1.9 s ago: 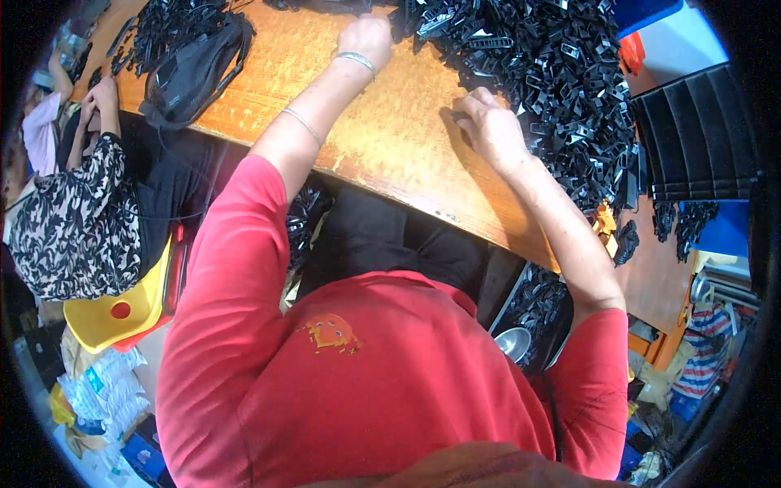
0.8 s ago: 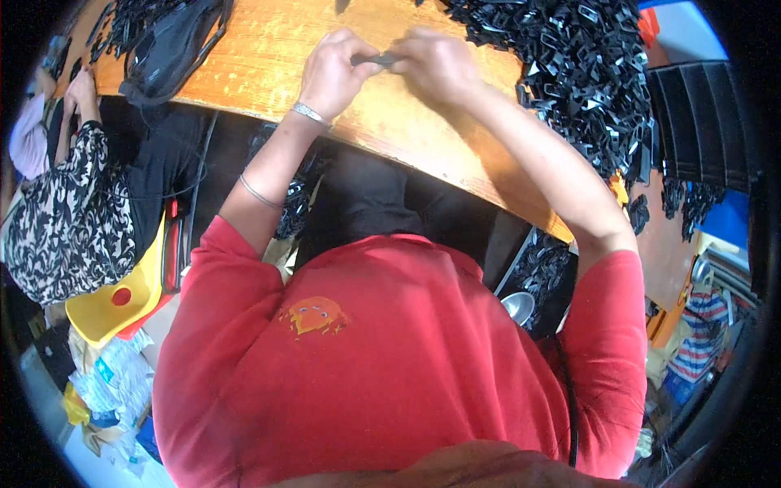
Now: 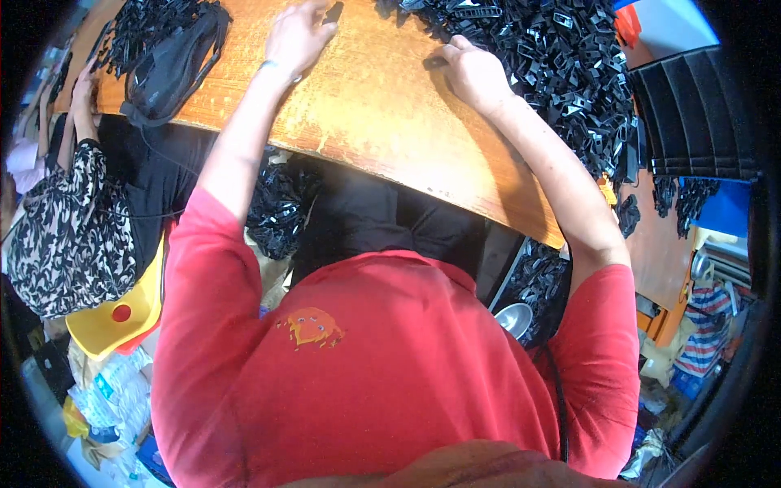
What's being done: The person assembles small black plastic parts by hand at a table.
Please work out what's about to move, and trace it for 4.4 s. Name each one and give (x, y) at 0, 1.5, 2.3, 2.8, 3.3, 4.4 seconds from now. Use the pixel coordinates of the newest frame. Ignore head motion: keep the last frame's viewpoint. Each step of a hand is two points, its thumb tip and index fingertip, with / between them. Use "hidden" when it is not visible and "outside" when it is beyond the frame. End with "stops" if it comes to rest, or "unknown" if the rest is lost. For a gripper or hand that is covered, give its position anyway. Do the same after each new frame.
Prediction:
long black plastic clip: (333, 13) (364, 79) hidden hidden hidden hidden
long black plastic clip: hidden hidden hidden (402, 38) (378, 41) (383, 89)
left hand: (331, 24)/(320, 6) (362, 86)/(354, 77) (428, 14)/outside (398, 48)/(413, 27) (380, 65)/(391, 51) (372, 94)/(367, 84)
right hand: (449, 69)/(443, 59) (374, 84)/(378, 75) (407, 80)/(412, 75) (426, 107)/(419, 97) (419, 105)/(416, 86) (403, 91)/(405, 78)

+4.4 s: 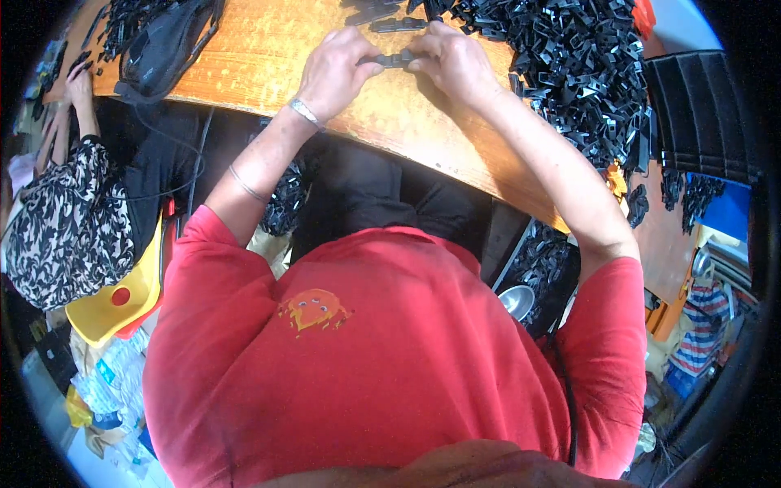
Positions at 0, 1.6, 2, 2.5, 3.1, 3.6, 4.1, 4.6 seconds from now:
long black plastic clip: (398, 26) (381, 70) (383, 70) (291, 120) hidden hidden hidden hidden
long black plastic clip: hidden hidden hidden hidden (377, 28) (371, 73) (367, 73) (364, 69)
small black plastic piece: hidden hidden hidden hidden hidden (445, 67) (402, 66) (380, 65)
left hand: (377, 65)/(372, 54) (374, 77)/(366, 63) (377, 78)/(367, 65) (284, 107)/(284, 97) (378, 16)/(362, 13) (361, 76)/(361, 62) (357, 81)/(352, 67) (361, 78)/(352, 65)
right hand: (411, 63)/(413, 49) (430, 73)/(436, 65) (402, 76)/(404, 62) (482, 74)/(487, 65) (479, 78)/(466, 65) (452, 71)/(450, 62) (409, 78)/(407, 64) (384, 74)/(384, 61)

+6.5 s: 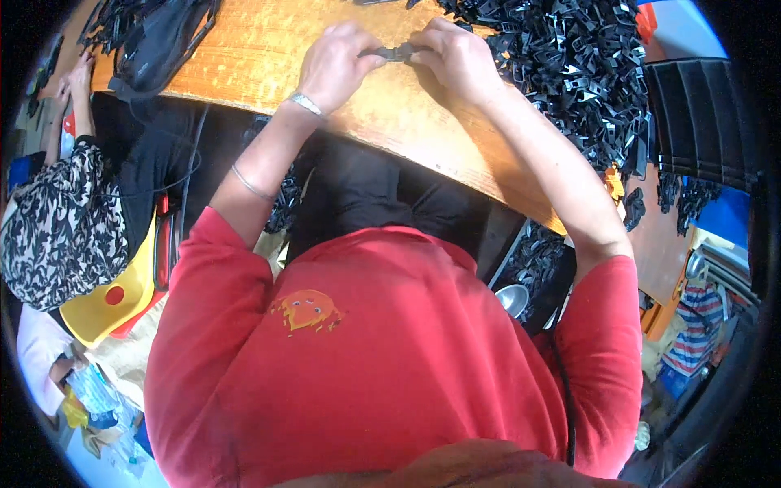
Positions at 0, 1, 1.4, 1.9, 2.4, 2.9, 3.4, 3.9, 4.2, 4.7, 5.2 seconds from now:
long black plastic clip: hidden outside (385, 1) (376, 38) (372, 50) (371, 52) (279, 103) (288, 91) stops
long black plastic clip: hidden hidden hidden hidden hidden hidden hidden outside (393, 19) (382, 43) (374, 51)
left hand: (379, 62)/(373, 49) (355, 19)/(353, 2) (383, 12)/(371, 1) (367, 28)/(377, 21) (357, 58)/(352, 44) (370, 60)/(364, 49) (291, 65)/(294, 53) outside (381, 28)/(379, 21) (371, 35)/(381, 28) (357, 55)/(351, 43)
right hand: (416, 58)/(416, 44) (487, 53)/(478, 40) (461, 53)/(461, 38) (402, 85)/(406, 80) (416, 75)/(416, 63) (381, 59)/(388, 51) (447, 124)/(439, 100) (413, 90)/(415, 78) (417, 89)/(414, 76) (421, 74)/(428, 62) (394, 58)/(399, 47)

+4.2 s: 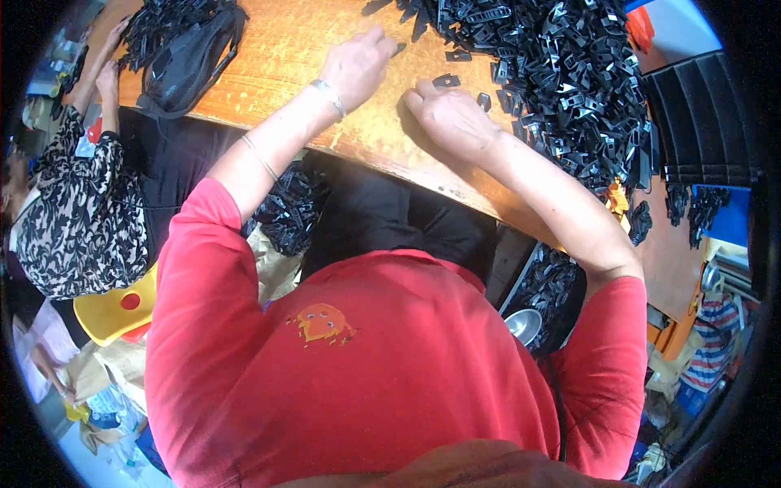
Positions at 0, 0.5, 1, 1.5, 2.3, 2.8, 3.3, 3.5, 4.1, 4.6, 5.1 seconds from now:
long black plastic clip: (395, 50) (386, 73) (380, 81) (358, 115) stops
long black plastic clip: hidden hidden hidden hidden (402, 73) (399, 72) (403, 72) (396, 67) (383, 100) stops
long black plastic clip: hidden hidden hidden hidden hidden hidden hidden hidden hidden (396, 44) (403, 62)
left hand: (386, 59)/(383, 53) (377, 66)/(386, 59) (365, 85)/(359, 74) (351, 65)/(358, 51) (401, 78)/(402, 69) (386, 74)/(381, 62) (388, 76)/(384, 64) (387, 73)/(380, 62) (415, 19)/(411, 2) (383, 53)/(387, 39) (387, 63)/(387, 51)
right hand: (420, 115)/(416, 103) (423, 101)/(429, 90) (398, 87)/(402, 77) (425, 88)/(431, 80) (399, 114)/(418, 94) (421, 104)/(426, 90) (419, 78)/(426, 68) (402, 74)/(407, 62) (462, 61)/(455, 53) (455, 82)/(449, 67) (430, 89)/(435, 77)

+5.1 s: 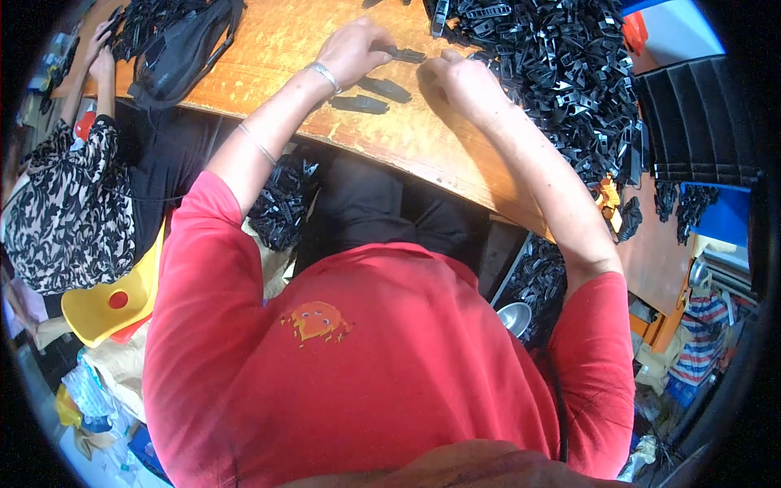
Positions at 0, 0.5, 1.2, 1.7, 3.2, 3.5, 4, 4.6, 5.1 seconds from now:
long black plastic clip: (404, 55) (405, 53) (390, 81) stops
left hand: (386, 55)/(387, 44) (389, 57)/(388, 49) (435, 33)/(452, 24) (406, 44)/(416, 40) (401, 36)/(400, 25) (427, 16)/(426, 1) (409, 47)/(404, 33) (411, 32)/(416, 32) (398, 34)/(398, 22)
right hand: (429, 82)/(435, 70) (419, 60)/(426, 51) (472, 68)/(465, 60) (454, 77)/(457, 63) (427, 46)/(440, 43) (438, 34)/(438, 33) (435, 52)/(438, 41) (430, 46)/(429, 32) (436, 48)/(442, 37)

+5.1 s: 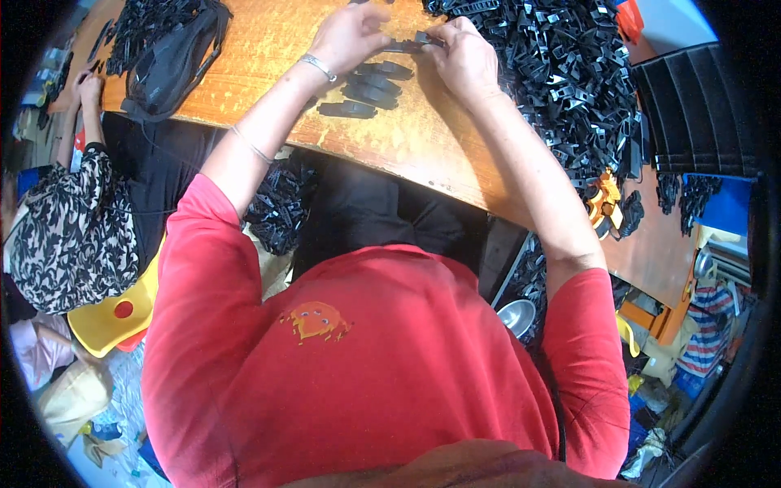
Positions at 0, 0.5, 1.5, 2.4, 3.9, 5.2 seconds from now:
left hand: (384, 36)/(383, 22) (391, 49)/(387, 40) (306, 146)/(282, 88) (258, 12)/outside outside outside
right hand: (424, 48)/(429, 35) (411, 51)/(422, 49) (319, 134)/(299, 80) (308, 97)/(304, 94) (307, 99)/(302, 95) (304, 95)/(298, 92)

